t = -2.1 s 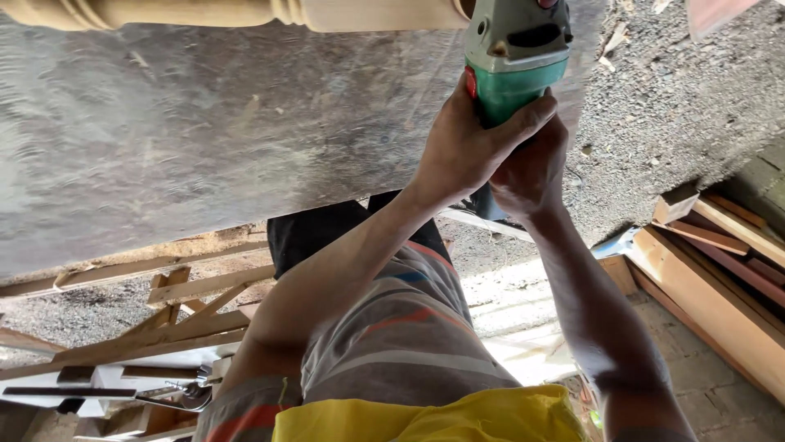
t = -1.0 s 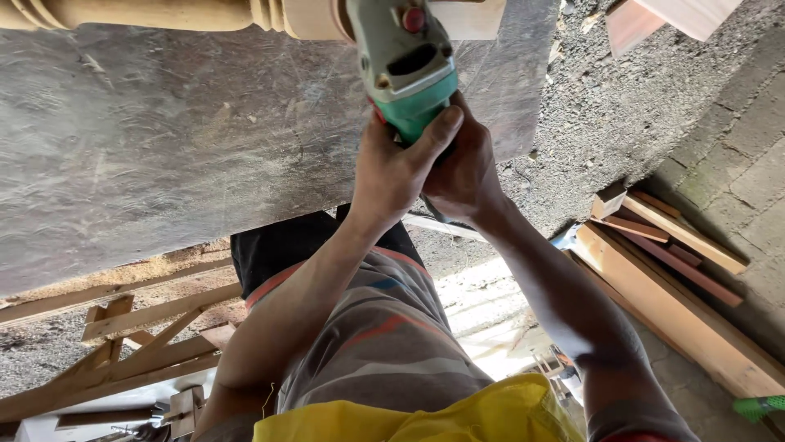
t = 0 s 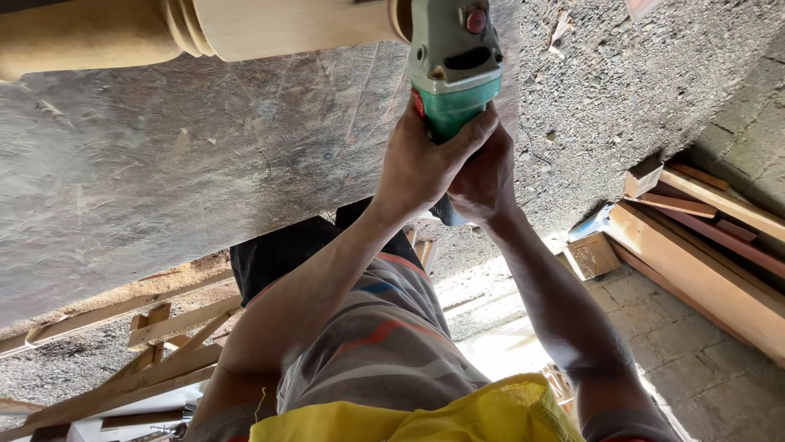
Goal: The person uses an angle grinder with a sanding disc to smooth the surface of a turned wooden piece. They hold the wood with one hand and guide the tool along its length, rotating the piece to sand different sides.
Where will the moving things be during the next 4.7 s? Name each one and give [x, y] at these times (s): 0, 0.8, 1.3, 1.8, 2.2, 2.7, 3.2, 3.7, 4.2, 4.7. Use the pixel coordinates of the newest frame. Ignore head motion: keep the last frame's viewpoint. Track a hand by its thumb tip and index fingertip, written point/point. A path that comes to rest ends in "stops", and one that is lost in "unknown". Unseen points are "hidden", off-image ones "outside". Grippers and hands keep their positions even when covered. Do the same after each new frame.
green angle grinder with sanding disc: [455, 98] [347, 123] [349, 155] [469, 133] [387, 116] [308, 121] [252, 137] [315, 121] [383, 105] [432, 92]
turned wooden leg: [172, 27] [172, 27] [175, 38] [172, 49] [169, 57] stops
left hand: [497, 119]/[458, 95] [390, 142]/[371, 120] [227, 103]/[150, 49] unknown
right hand: [404, 162]/[430, 130] [311, 196]/[331, 156] [333, 206]/[355, 185] [425, 177]/[449, 155] [350, 158]/[376, 131] [287, 160]/[317, 130] [239, 171]/[269, 136] [297, 153]/[328, 129] [365, 132]/[396, 112] [404, 122]/[434, 107]

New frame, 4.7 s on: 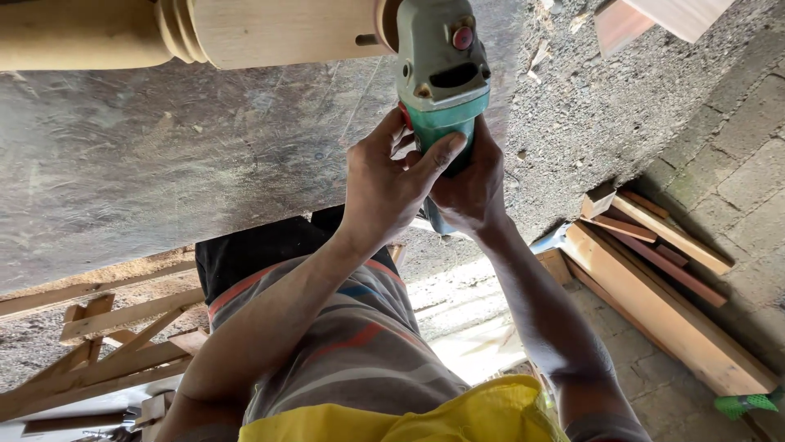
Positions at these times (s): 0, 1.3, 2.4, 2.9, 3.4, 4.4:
green angle grinder with sanding disc: [444, 113] [282, 143] [431, 131] [548, 158] [497, 162] [326, 70]
turned wooden leg: [167, 31] [167, 31] [167, 31] [162, 38] [176, 29] [213, 7]
left hand: [462, 141]/[439, 116] [297, 171]/[281, 138] [449, 159]/[426, 129] [332, 72]/outside [291, 63]/outside [334, 103]/[326, 58]
right hand: [412, 138]/[441, 126] [276, 185]/[290, 156] [399, 158]/[427, 139] [500, 182]/[516, 172] [451, 193]/[469, 174] [334, 121]/[348, 99]

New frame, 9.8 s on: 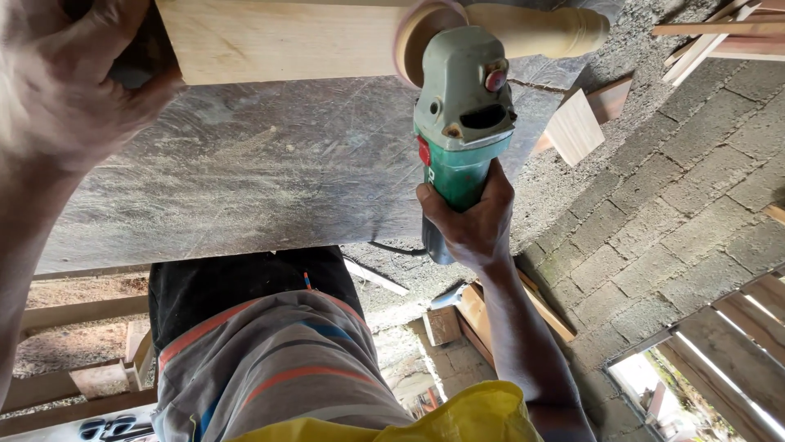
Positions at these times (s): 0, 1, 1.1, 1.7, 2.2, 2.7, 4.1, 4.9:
green angle grinder with sanding disc: [461, 152] [382, 154] [366, 149] [298, 151] [340, 146] [411, 137] [404, 152] [323, 159]
turned wooden leg: hidden [383, 23] [362, 20] [322, 20] [356, 16] [394, 16] [422, 5] [404, 2]
right hand: [424, 187]/[448, 154] [343, 203]/[368, 165] [325, 203]/[354, 161] [263, 206]/[292, 146] [302, 195]/[333, 140] [372, 183]/[401, 151] [362, 191]/[393, 155] [295, 206]/[322, 150]

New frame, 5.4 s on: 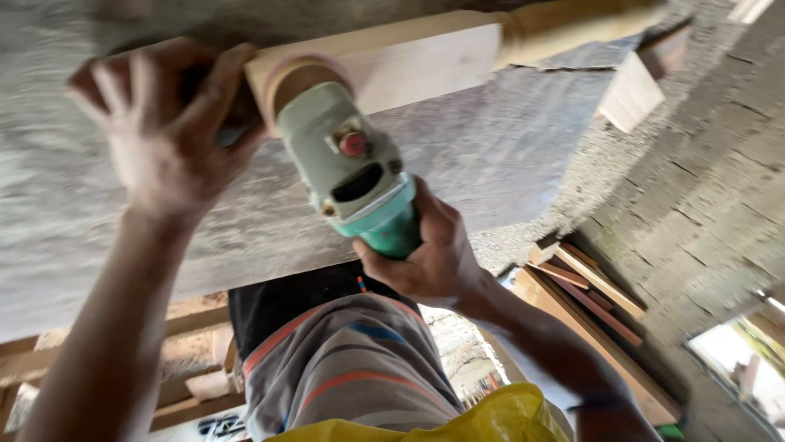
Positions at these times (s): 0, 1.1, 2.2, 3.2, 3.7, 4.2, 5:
green angle grinder with sanding disc: [365, 204] [551, 168] [662, 357] outside outside outside [507, 257]
turned wooden leg: [466, 49] [465, 55] outside outside outside outside hidden
turned wooden leg: hidden hidden outside outside outside [150, 233] [303, 182]
left hand: [286, 105]/[242, 46] [253, 89]/[246, 53] unknown
right hand: [361, 242]/[384, 199] [511, 205]/[531, 178] [625, 362]/[634, 351] outside outside outside [483, 286]/[503, 260]

